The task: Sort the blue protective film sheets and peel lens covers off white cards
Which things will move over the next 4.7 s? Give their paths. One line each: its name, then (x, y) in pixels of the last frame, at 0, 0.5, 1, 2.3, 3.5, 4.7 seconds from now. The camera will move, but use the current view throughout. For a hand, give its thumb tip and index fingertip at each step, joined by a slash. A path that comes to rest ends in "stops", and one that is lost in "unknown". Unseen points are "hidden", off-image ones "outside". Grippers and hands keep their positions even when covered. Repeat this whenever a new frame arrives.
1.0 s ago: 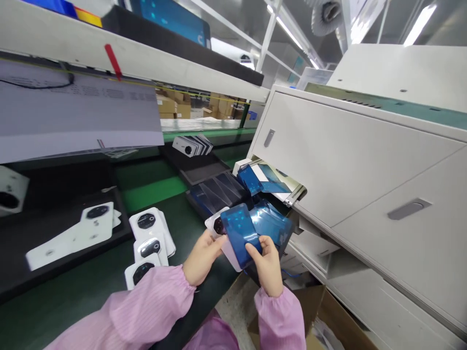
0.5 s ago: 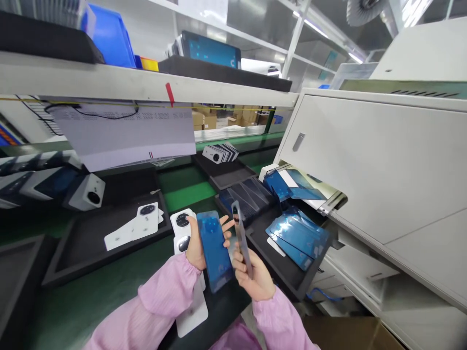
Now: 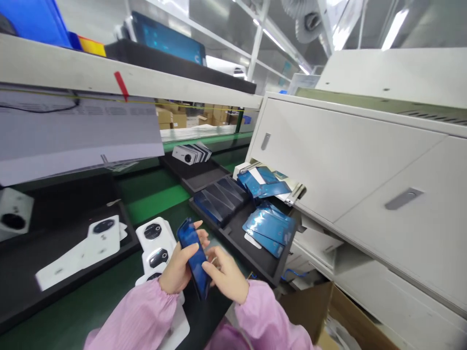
stack of blue-filmed phone back panels: (194, 257) (209, 256) (222, 242) (186, 275) (188, 319) (187, 289)
bunch of blue-filmed back panels: (250, 184) (252, 183) (252, 184) (183, 253) (203, 282) (200, 282)
left hand: (196, 239)/(199, 222) (210, 227)/(215, 223) (224, 216)/(228, 215) (168, 225)/(196, 228) (198, 267)/(222, 261) (193, 260)/(200, 242)
right hand: (208, 259)/(210, 253) (253, 207)/(257, 184) (259, 196)/(257, 194) (225, 259)/(211, 249) (215, 242)/(210, 234) (204, 246)/(203, 238)

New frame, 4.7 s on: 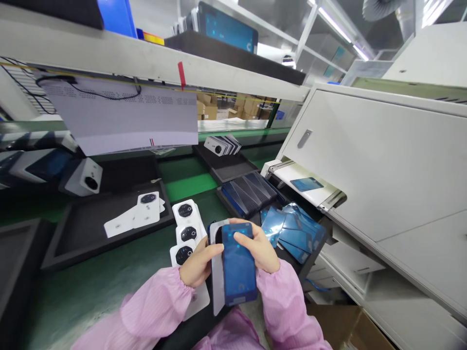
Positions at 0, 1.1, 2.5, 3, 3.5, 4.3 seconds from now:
stack of blue-filmed phone back panels: (217, 267) (217, 277) (232, 234) (201, 259) (215, 275) (223, 285)
bunch of blue-filmed back panels: (239, 262) (220, 271) hidden hidden hidden hidden
blue-filmed phone back panel: hidden hidden hidden (283, 187) (250, 277) hidden
left hand: (224, 244)/(230, 229) (214, 247)/(220, 251) (244, 235)/(235, 207) (202, 231)/(212, 228) (226, 236)/(240, 238) (231, 274)/(237, 261)
right hand: (235, 234)/(233, 226) (219, 239)/(223, 227) (246, 252)/(243, 243) (291, 186)/(289, 185) (277, 246)/(266, 250) (275, 227)/(280, 210)

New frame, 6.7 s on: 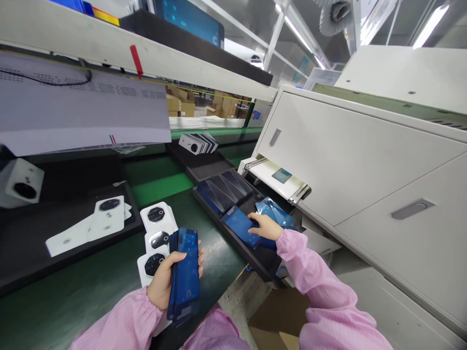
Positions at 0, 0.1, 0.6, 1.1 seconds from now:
blue-filmed phone back panel: (242, 226) (243, 225) (268, 204) (268, 226)
right hand: (250, 231)/(245, 220) (251, 231)/(245, 220) (269, 207)/(268, 204) (273, 222)/(271, 225)

